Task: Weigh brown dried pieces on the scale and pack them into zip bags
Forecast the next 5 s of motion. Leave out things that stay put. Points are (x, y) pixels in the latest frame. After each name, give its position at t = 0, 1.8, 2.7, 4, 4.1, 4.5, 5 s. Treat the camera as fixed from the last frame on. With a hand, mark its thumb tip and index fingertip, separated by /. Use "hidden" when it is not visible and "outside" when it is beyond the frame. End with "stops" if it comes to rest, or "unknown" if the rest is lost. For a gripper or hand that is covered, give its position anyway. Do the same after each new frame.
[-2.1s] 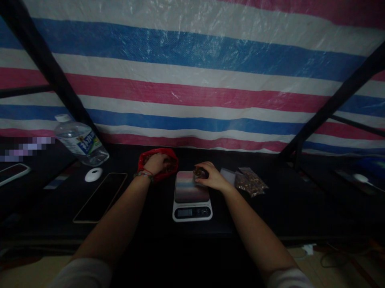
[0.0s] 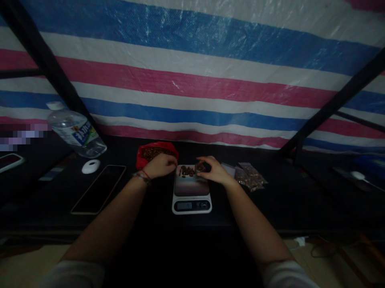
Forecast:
left hand: (174, 166)/(178, 169) (166, 158)/(166, 157) (161, 157)/(161, 156) (190, 175)/(192, 174) (188, 170)/(190, 170) (187, 175)/(190, 173) (191, 179)/(194, 178)
right hand: (199, 174)/(196, 159) (208, 159)/(205, 154) (207, 160)/(204, 155) (208, 157)/(205, 154) (210, 156)/(206, 153) stops

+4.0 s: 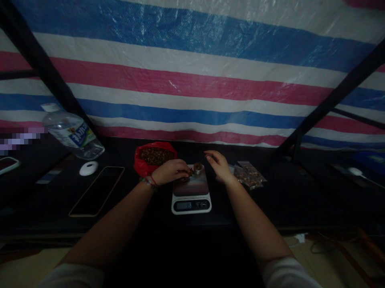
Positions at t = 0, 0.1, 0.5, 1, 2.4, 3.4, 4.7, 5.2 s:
small clear zip bag: hidden hidden hidden hidden (216, 154) (186, 156) (180, 153) (186, 163)
left hand: (189, 175)/(191, 174) (187, 170)/(189, 170) (186, 175)/(189, 173) (190, 178)/(193, 177) (182, 163)/(183, 163) (187, 172)/(187, 170) (183, 164)/(182, 168) (186, 171)/(190, 158)
right hand: (207, 157)/(204, 153) (209, 155)/(205, 153) (209, 154)/(206, 154) (209, 154)/(206, 154) (227, 152)/(224, 153) (186, 167)/(189, 169) (193, 166)/(188, 167) (187, 167)/(185, 163)

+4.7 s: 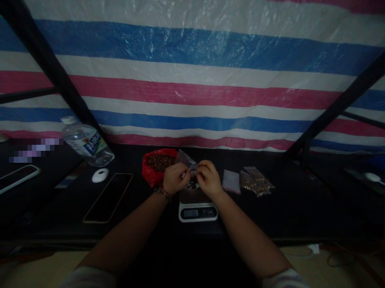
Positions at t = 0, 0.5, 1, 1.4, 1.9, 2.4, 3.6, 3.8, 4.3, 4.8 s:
small clear plastic cup: hidden hidden hidden hidden (203, 173) (205, 171) (194, 169) (198, 170) (213, 166) (211, 166)
small clear zip bag: (186, 161) (192, 170) (189, 175) (190, 176) (189, 176) (187, 169) (187, 173) (187, 171) (175, 161) (172, 160)
portion of brown dried pieces: (192, 185) (192, 185) (192, 185) (192, 185) (192, 185) (192, 185) (192, 185) (192, 185) (192, 185) (184, 177)
left hand: (190, 171)/(188, 175) (192, 178)/(196, 165) (193, 182)/(196, 165) (196, 185)/(197, 165) (195, 184)/(195, 167) (194, 176)/(190, 161) (197, 180)/(195, 165) (194, 176)/(192, 164) (181, 160)/(179, 154) (178, 159)/(176, 154)
right hand: (199, 173)/(194, 174) (193, 174)/(192, 170) (192, 178)/(189, 172) (192, 180)/(190, 173) (203, 173)/(202, 162) (205, 176)/(203, 169) (198, 174)/(196, 158) (198, 175)/(195, 160) (212, 170)/(212, 161) (182, 180)/(182, 175)

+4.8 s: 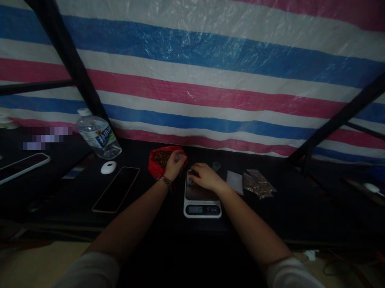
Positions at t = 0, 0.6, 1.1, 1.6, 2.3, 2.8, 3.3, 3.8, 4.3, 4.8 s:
small clear zip bag: (179, 158) (180, 159) (184, 169) (190, 171) (190, 171) (192, 172) (190, 169) (188, 166) (189, 166) (191, 168)
portion of brown dried pieces: (193, 174) (195, 178) (203, 180) (202, 178) stops
left hand: (185, 157)/(183, 152) (188, 159)/(186, 154) (190, 177)/(194, 165) (194, 179)/(199, 165) (195, 179)/(199, 165) (196, 180)/(200, 166) (195, 176)/(199, 165) (196, 172)/(196, 158) (196, 172)/(196, 159) (197, 175)/(198, 161)
right hand: (189, 178)/(188, 172) (195, 180)/(192, 178) (205, 189)/(200, 176) (206, 180)/(201, 178) (207, 178)/(202, 178) (209, 173)/(204, 172) (193, 170)/(188, 168) (205, 178)/(200, 167) (206, 180)/(202, 179) (205, 174)/(202, 172)

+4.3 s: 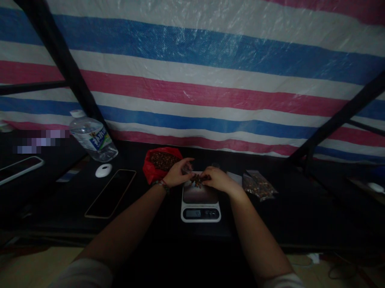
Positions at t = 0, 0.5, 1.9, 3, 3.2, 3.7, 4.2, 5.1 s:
left hand: (194, 174)/(194, 160) (195, 177)/(196, 162) (190, 171)/(191, 157) (187, 171)/(190, 161) (188, 171)/(192, 162) (191, 171)/(192, 160) (191, 171)/(193, 161) (193, 178)/(195, 169)
right hand: (204, 182)/(200, 181) (203, 175)/(200, 174) (194, 181)/(190, 181) (186, 164)/(180, 164) (187, 168)/(179, 165) (200, 181)/(198, 175) (202, 181)/(196, 182) (192, 171)/(187, 171)

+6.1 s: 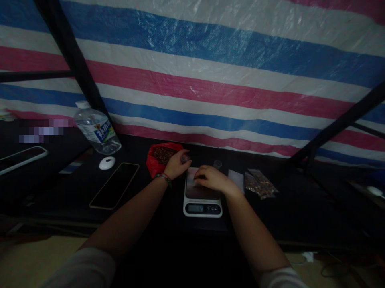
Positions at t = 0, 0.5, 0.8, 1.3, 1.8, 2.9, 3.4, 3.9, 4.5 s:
small clear zip bag: (185, 158) (186, 159) (188, 162) (195, 167) (197, 163) (202, 166) (200, 169) (202, 169) (201, 173)
portion of brown dried pieces: (197, 180) (200, 178) (205, 168) (197, 167) (196, 167) (203, 169) (201, 170) (203, 170) (201, 175)
left hand: (191, 161)/(190, 152) (192, 163)/(192, 153) (193, 167)/(195, 154) (197, 174)/(202, 157) (201, 175)/(196, 149) (201, 168)/(202, 168) (199, 164)/(199, 165) (197, 162)/(195, 162) (199, 166)/(198, 165)
right hand: (196, 182)/(195, 181) (201, 180)/(197, 182) (205, 169)/(200, 169) (196, 169)/(192, 164) (206, 161)/(202, 161) (210, 161)/(209, 162) (207, 164)/(206, 164) (209, 162)/(209, 163) (205, 167)/(203, 168)

